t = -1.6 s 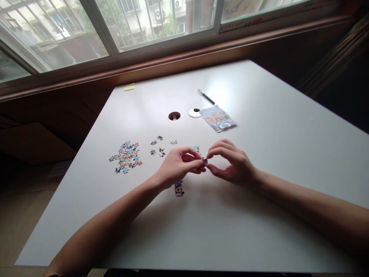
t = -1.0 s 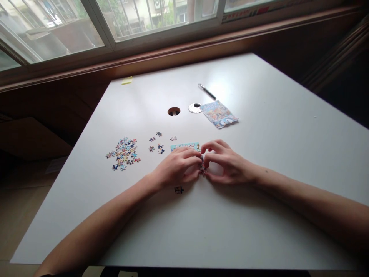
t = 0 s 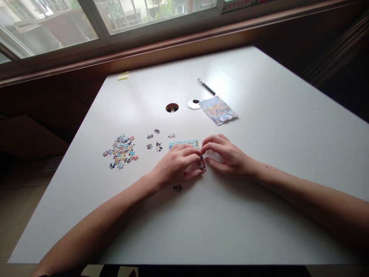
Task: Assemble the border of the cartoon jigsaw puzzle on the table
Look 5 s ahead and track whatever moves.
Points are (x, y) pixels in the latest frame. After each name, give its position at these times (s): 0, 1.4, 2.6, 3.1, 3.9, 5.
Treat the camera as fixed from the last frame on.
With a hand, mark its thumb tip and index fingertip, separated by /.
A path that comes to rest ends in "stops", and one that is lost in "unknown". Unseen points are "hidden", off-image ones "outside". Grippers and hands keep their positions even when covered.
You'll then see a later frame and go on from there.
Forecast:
pink and blue puzzle piece: (201, 157) hidden (160, 136) stops
green multicolored puzzle piece: (149, 146) hidden (149, 147) (189, 165) hidden (203, 170)
left hand: (201, 171)/(202, 165) (162, 136)/(160, 142) (147, 148)/(152, 143) (180, 166)/(187, 163) (199, 171)/(196, 174) (194, 173)/(198, 172)

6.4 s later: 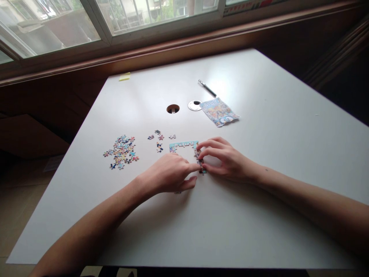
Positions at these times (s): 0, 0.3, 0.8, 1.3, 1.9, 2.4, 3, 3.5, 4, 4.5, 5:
left hand: (191, 177)/(198, 172) (191, 171)/(194, 171) (179, 171)/(178, 146) (181, 183)/(177, 154) (180, 180)/(177, 153) (179, 186)/(174, 155) (180, 187)/(175, 154) (180, 186)/(175, 154) (179, 185)/(175, 154) (179, 183)/(175, 154) (166, 162)/(165, 149)

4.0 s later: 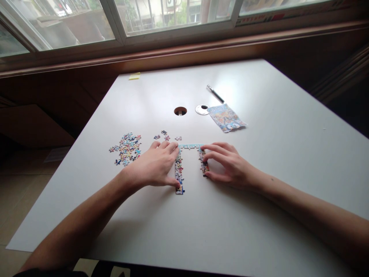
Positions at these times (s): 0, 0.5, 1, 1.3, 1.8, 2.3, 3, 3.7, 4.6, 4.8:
left hand: (183, 187)/(180, 156) (183, 185)/(180, 156) (172, 162)/(171, 150) (148, 135)/(148, 137) (159, 137)/(160, 139) (158, 137)/(158, 138) (158, 138)/(160, 138) (158, 140)/(163, 140) (161, 140)/(161, 143) (160, 140)/(161, 143)
right hand: (208, 172)/(205, 163) (208, 171)/(205, 163) (210, 167)/(207, 161) (211, 163)/(208, 160) stops

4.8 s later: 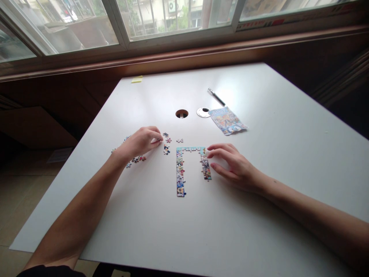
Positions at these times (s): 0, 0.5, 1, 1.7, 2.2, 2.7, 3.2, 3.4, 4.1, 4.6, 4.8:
pale puzzle piece: (179, 140) (179, 140) (179, 140) (179, 140) (180, 140) (180, 141) (181, 143) (180, 142) (211, 183) stops
left hand: (162, 142)/(163, 145) (160, 142)/(164, 143) (159, 141)/(164, 138) (169, 141)/(171, 143) (177, 142)/(179, 141) (178, 141)/(178, 143) (179, 143)/(179, 145) (177, 142)/(176, 144) (209, 180)/(201, 181) (208, 180)/(201, 182) (207, 183)/(204, 183)
right hand: (213, 165)/(209, 160) (214, 165)/(209, 160) (213, 165)/(208, 160) (213, 165)/(208, 160) (213, 165)/(208, 160) (213, 164)/(209, 159) (214, 164)/(210, 159) (215, 164)/(210, 159) (215, 178)/(209, 167) stops

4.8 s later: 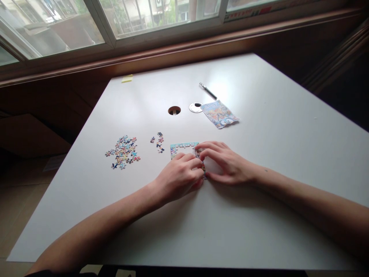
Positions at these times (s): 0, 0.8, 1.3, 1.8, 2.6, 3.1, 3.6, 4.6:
left hand: (202, 177)/(199, 178) (195, 180)/(202, 181) (196, 181)/(198, 181) (188, 171)/(191, 172) (179, 183)/(177, 153) (179, 183)/(177, 152) (179, 184)/(176, 153) (179, 184)/(178, 155)

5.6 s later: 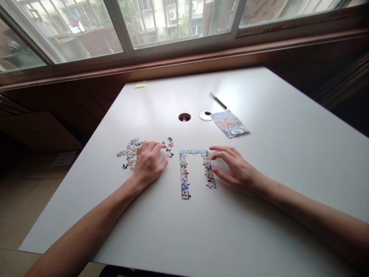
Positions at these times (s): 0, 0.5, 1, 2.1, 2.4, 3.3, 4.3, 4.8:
pink and blue puzzle piece: (171, 145) (171, 145) (171, 145) hidden hidden (168, 149) (168, 153) (168, 153)
left hand: (165, 155)/(167, 149) (171, 159)/(175, 150) (159, 152)/(162, 141) (167, 155)/(174, 150) (167, 156)/(174, 150) (170, 154)/(168, 151) (160, 152)/(162, 151) (161, 151)/(162, 150)

